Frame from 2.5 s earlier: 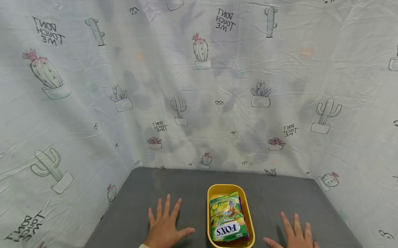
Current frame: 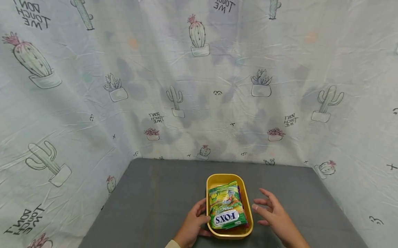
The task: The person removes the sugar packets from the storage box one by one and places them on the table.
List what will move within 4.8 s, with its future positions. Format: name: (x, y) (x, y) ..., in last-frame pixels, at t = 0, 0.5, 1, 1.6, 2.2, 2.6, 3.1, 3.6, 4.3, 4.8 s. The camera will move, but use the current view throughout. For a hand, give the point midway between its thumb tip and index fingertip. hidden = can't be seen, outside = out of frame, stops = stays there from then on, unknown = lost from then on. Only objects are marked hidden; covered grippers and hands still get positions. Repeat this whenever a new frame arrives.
green Fox's candy packet: (226, 206) (226, 206) (226, 206) (226, 205) (225, 204) (225, 204) (225, 204) (226, 205) (231, 204) (237, 201)
right hand: (256, 196) (248, 196) (240, 196) (235, 193) (231, 193) (230, 196) (230, 200) (232, 200) (239, 199) (246, 196)

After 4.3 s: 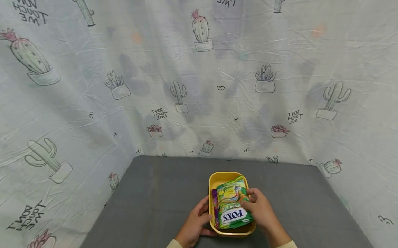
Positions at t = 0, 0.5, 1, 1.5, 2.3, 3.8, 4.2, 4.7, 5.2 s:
green Fox's candy packet: (234, 203) (240, 200) (249, 195) (256, 195) (269, 197) (288, 209) (286, 213) (286, 216) (287, 219)
right hand: (241, 198) (248, 196) (259, 190) (266, 191) (281, 193) (301, 207) (300, 211) unknown

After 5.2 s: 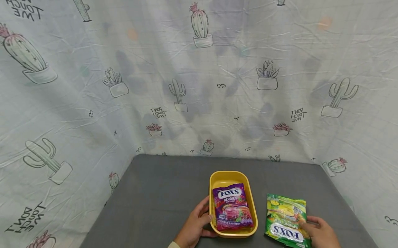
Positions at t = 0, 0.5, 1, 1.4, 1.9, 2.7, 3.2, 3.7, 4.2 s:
right hand: (303, 223) (308, 223) (312, 219) (310, 217) (304, 212) (292, 209) (286, 208) (279, 205) (272, 204)

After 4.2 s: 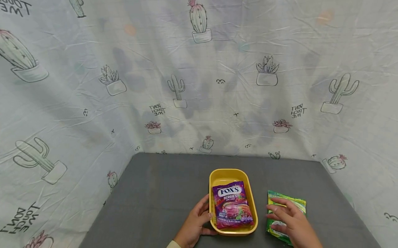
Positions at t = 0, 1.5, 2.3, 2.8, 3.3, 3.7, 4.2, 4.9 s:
right hand: (272, 202) (254, 205) (242, 200) (237, 195) (237, 195) (239, 195) (237, 197) (234, 200)

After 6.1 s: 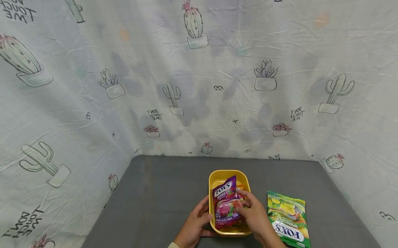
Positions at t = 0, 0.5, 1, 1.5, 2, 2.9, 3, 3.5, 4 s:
purple Fox's Berries candy packet: (228, 202) (230, 200) (232, 198) (236, 196) (239, 192) (252, 193) (255, 192) (262, 192) (270, 194)
right hand: (234, 200) (237, 197) (242, 197) (246, 195) (251, 192) (266, 192) (269, 192) (277, 192) (284, 193)

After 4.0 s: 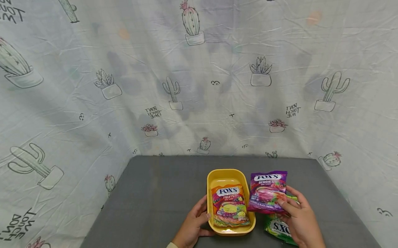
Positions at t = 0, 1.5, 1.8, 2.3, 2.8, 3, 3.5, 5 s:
purple Fox's Berries candy packet: (268, 193) (280, 202) (281, 204) (282, 207) (283, 209) stops
right hand: (282, 192) (295, 202) (296, 205) (297, 207) (299, 211) (300, 213) (306, 216) (294, 197)

